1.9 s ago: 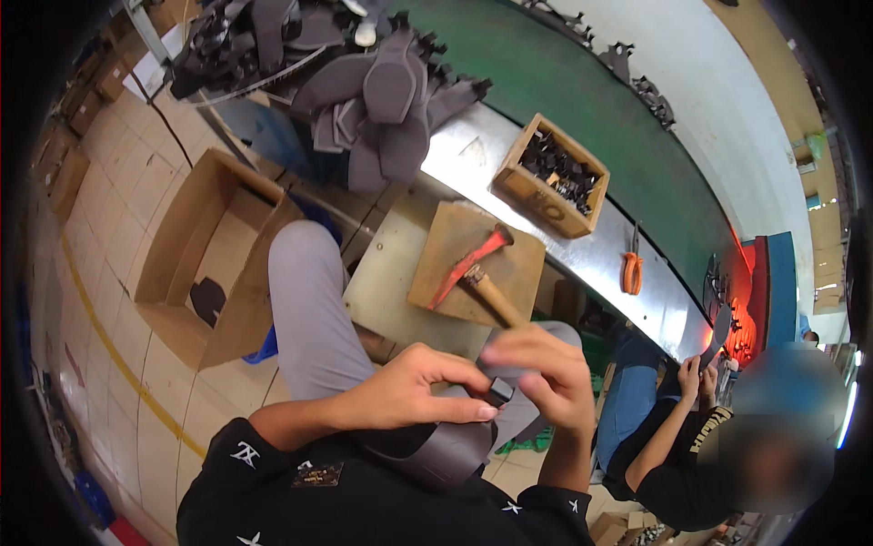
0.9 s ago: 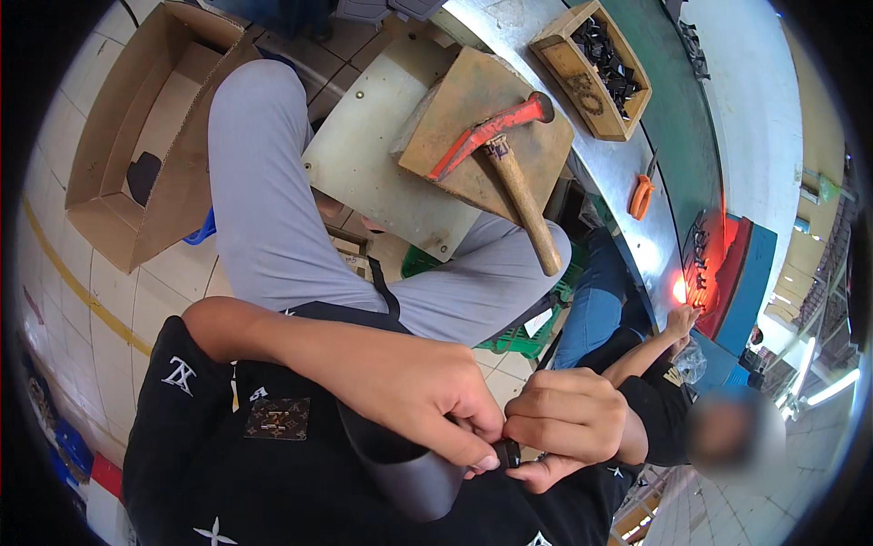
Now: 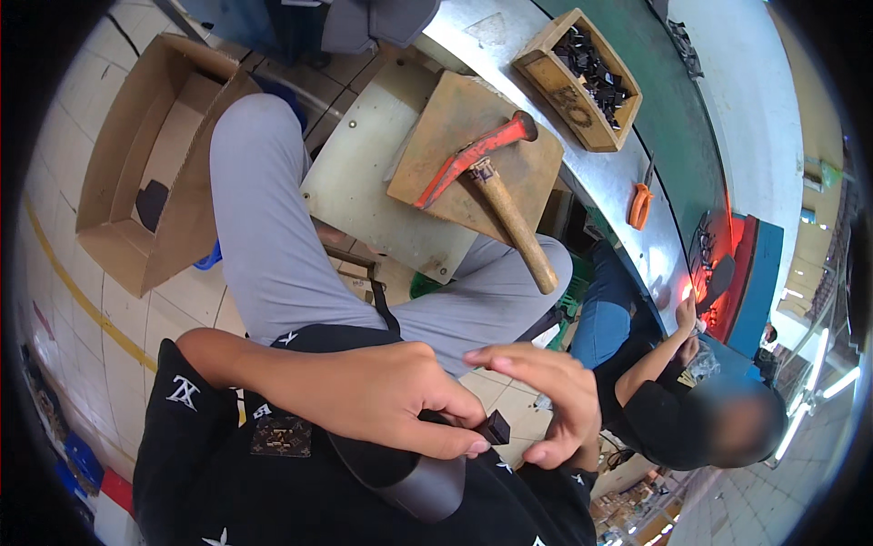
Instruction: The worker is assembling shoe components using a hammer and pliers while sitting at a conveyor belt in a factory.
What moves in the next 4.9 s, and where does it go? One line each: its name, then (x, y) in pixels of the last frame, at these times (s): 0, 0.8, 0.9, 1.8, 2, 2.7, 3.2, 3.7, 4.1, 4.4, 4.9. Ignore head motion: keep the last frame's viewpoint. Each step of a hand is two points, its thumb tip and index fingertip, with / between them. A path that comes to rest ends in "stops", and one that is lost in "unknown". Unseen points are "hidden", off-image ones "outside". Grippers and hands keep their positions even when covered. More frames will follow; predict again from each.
orange-handled pliers: (642, 195) (642, 195) (642, 195) (642, 195) (642, 195) (642, 195) (658, 196) (568, 359) (540, 364) (537, 368) (537, 376)
dark gray heeled shoe sole: (426, 485) (431, 424) (433, 419) (430, 364) (432, 214) (428, 413) (444, 413) (429, 417) (434, 445) (433, 447) (426, 454)
left hand: (462, 461)/(463, 453) (476, 404)/(472, 389) (470, 397)/(465, 383) (473, 411)/(488, 331) (550, 210)/(564, 130) (509, 384)/(474, 397) (506, 361)/(499, 374) (486, 354)/(479, 371) (483, 372)/(476, 394) (478, 377)/(476, 392) (479, 377)/(478, 401)
right hand: (504, 458)/(492, 366) (495, 393)/(484, 345) (488, 389)/(483, 340) (538, 333)/(487, 290) (598, 331)/(588, 298) (634, 256)/(624, 256) (665, 205)/(659, 192) (567, 406)/(550, 371) (562, 420)/(542, 388) (562, 420)/(546, 393) (563, 428)/(550, 398)

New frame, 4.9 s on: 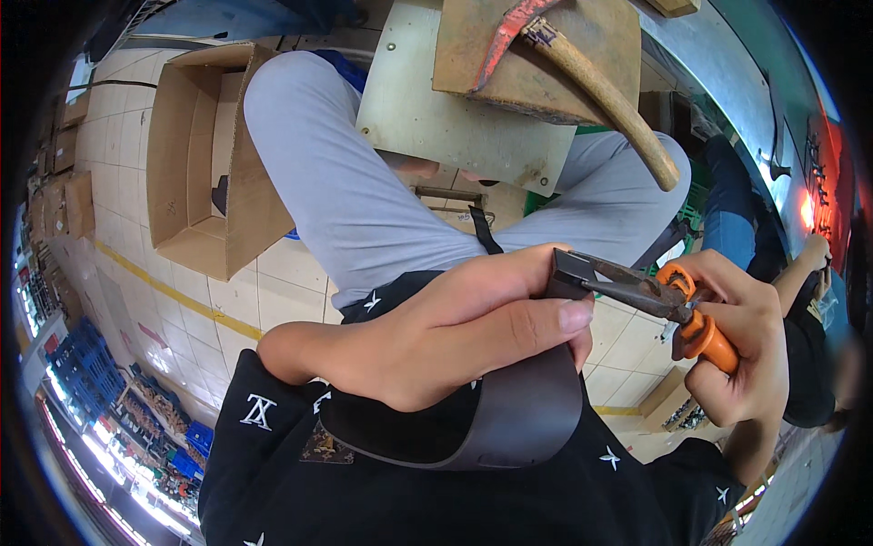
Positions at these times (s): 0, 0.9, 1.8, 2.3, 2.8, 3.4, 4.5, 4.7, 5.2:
red-headed hammer with wooden handle: (562, 52) (562, 52) (562, 52) (562, 52) (562, 52) (562, 52) (649, 270) (668, 261) (814, 239)
orange-handled pliers: (668, 303) (673, 322) (666, 339) (660, 325) (742, 89) (746, 81) stops
dark gray heeled shoe sole: (518, 416) (517, 457) (514, 438) (515, 427) outside outside stops
left hand: (585, 307)/(587, 344) (576, 367)/(569, 388) (578, 353)/(565, 355) (575, 337)/(568, 342) unknown
right hand: (698, 380)/(685, 336) (694, 399)/(693, 353) (684, 401)/(675, 358) (683, 388)/(674, 355) (729, 98)/(730, 95) (814, 118)/(804, 116) (624, 259)/(629, 248) (655, 230)/(648, 226) (782, 195)/(766, 152)

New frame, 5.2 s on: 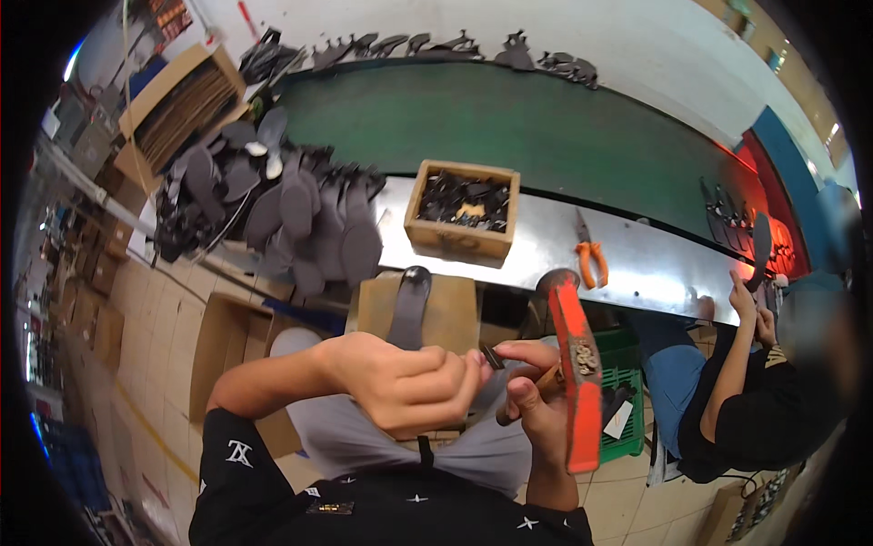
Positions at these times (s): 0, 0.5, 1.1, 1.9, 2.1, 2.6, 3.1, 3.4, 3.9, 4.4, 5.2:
red-headed hammer with wooden handle: (570, 371) (478, 285) (435, 293) (427, 304) (472, 304) (435, 312) (416, 342) (425, 350) stops
dark gray heeled shoe sole: (408, 314) (393, 353) (398, 371) (385, 371) (389, 370) (391, 373) (325, 466) (340, 503) (364, 528) (407, 528) (409, 512)
small black heel tip: (491, 358) (441, 287) hidden hidden (418, 300) (408, 349) (396, 419) (398, 466) (405, 482) (484, 495) (449, 476)
left hand: (457, 364)/(464, 357) (431, 296)/(422, 263) (422, 313)/(419, 298) (418, 316)/(417, 294) (419, 319)/(417, 287) (423, 331)/(412, 279) (389, 445)/(380, 441) (379, 490)/(385, 488) (384, 512)/(391, 500) (452, 514)/(449, 494) (431, 495)/(464, 465)
right hand: (505, 372)/(502, 350) (452, 302)/(454, 289) (433, 313)/(428, 289) (424, 333)/(429, 318) (439, 339)/(442, 316) (431, 336)/(430, 314) (425, 360)/(421, 328) (403, 483)/(388, 447) (399, 502)/(388, 469) (468, 495)/(482, 472) (463, 475)/(438, 454)

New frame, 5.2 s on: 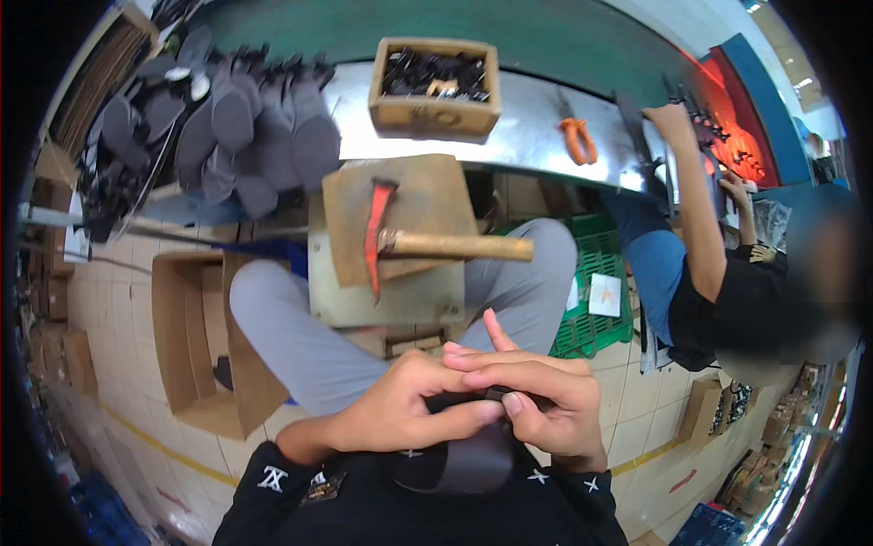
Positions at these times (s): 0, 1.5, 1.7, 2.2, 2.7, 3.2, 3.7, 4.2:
red-headed hammer with wooden handle: (413, 244) (413, 244) (413, 244) (413, 244) (413, 244) (446, 269) (595, 325) (582, 304)
dark gray heeled shoe sole: (471, 457) (347, 105) (250, 129) (260, 122) stops
dark gray heeled shoe sole: (636, 136) (635, 136) (616, 120) (618, 129) (652, 34) (368, 338) (378, 251) (377, 232)
small black heel tip: (496, 394) (350, 10) hidden hidden hidden hidden hidden hidden
left hand: (481, 424)/(505, 376) (300, 161)/(303, 128) (235, 141)/(219, 121) (286, 129)/(267, 104) (444, 132)/(409, 18) (390, 292)/(401, 234) (394, 195)/(380, 139) (415, 77)/(415, 70)
right hand: (514, 390)/(478, 371) (614, 159)/(631, 158) (617, 135)/(649, 146) (647, 152)/(653, 151) (646, 103)/(638, 72) (426, 263)/(448, 190) (549, 335)/(550, 321) (549, 315)/(527, 314)

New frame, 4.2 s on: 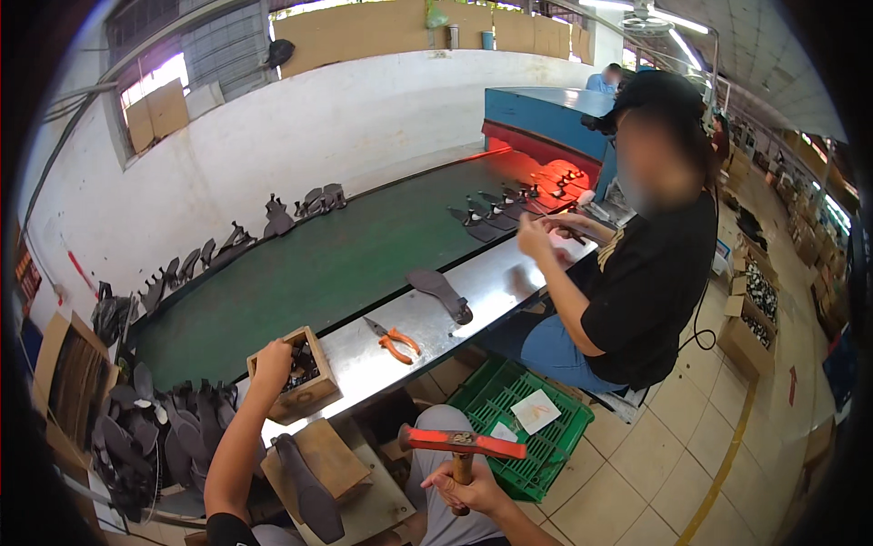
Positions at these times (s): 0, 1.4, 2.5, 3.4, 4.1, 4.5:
red-headed hammer with wooden handle: (462, 453) (357, 434) (305, 438) (349, 461) (328, 423) (305, 489)
dark gray heeled shoe sole: (308, 489) (308, 489) (338, 496) (341, 499) (346, 502) outside
small black heel tip: hidden (316, 480) (295, 452) (303, 452) (312, 466) (335, 534)
left hand: (291, 360)/(288, 355) (310, 489)/(305, 482) (306, 458)/(298, 445) (320, 466)/(282, 433) (317, 477)/(312, 463) outside
right hand: (437, 478)/(427, 484) (324, 485)/(327, 478) (303, 450)/(295, 440) (316, 500)/(310, 473) (328, 470)/(326, 455) (335, 516)/(316, 499)

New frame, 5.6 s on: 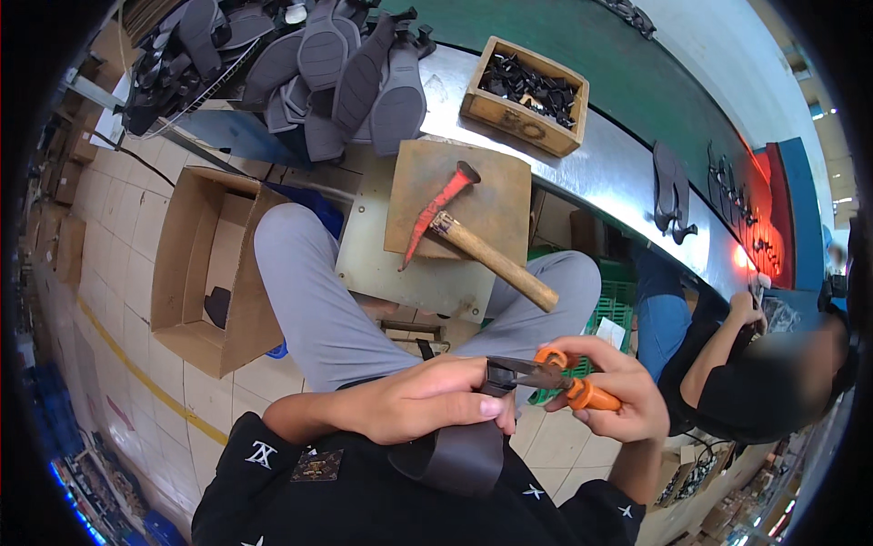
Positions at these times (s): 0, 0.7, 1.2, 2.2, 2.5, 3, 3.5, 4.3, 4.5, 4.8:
red-headed hammer with wooden handle: (460, 235) (460, 235) (460, 235) (460, 235) (460, 235) (460, 235) (460, 235) (589, 196) (682, 252) (671, 223)
orange-handled pliers: (557, 378) (567, 386) (558, 401) (543, 409) (554, 376) (641, 215) (615, 154) stops
dark gray heeled shoe sole: (464, 453) (460, 454) (445, 460) (437, 472) (468, 470) (441, 450) (407, 411) (455, 259) (456, 259) (447, 257)
small black heel tip: (501, 377) (495, 370) (479, 374) (470, 389) (495, 386) (455, 359) (411, 319) (459, 185) (464, 183) (454, 185)
left hand: (498, 406)/(499, 423) (491, 402)/(498, 419) (478, 401)/(477, 426) (467, 420)/(463, 440) (490, 419)/(484, 439) (462, 390)/(466, 409) (428, 352)/(451, 349) (452, 212)/(453, 177) (451, 223)/(452, 175) (453, 205)/(447, 179)
right hand: (585, 417)/(570, 407) (609, 435)/(594, 408) (591, 445)/(595, 431) (579, 458)/(593, 445) (626, 380)/(627, 385) (657, 222)/(658, 235) (524, 228)/(553, 180) (578, 313)/(581, 275) (558, 316)/(564, 279) (601, 286)/(592, 273)

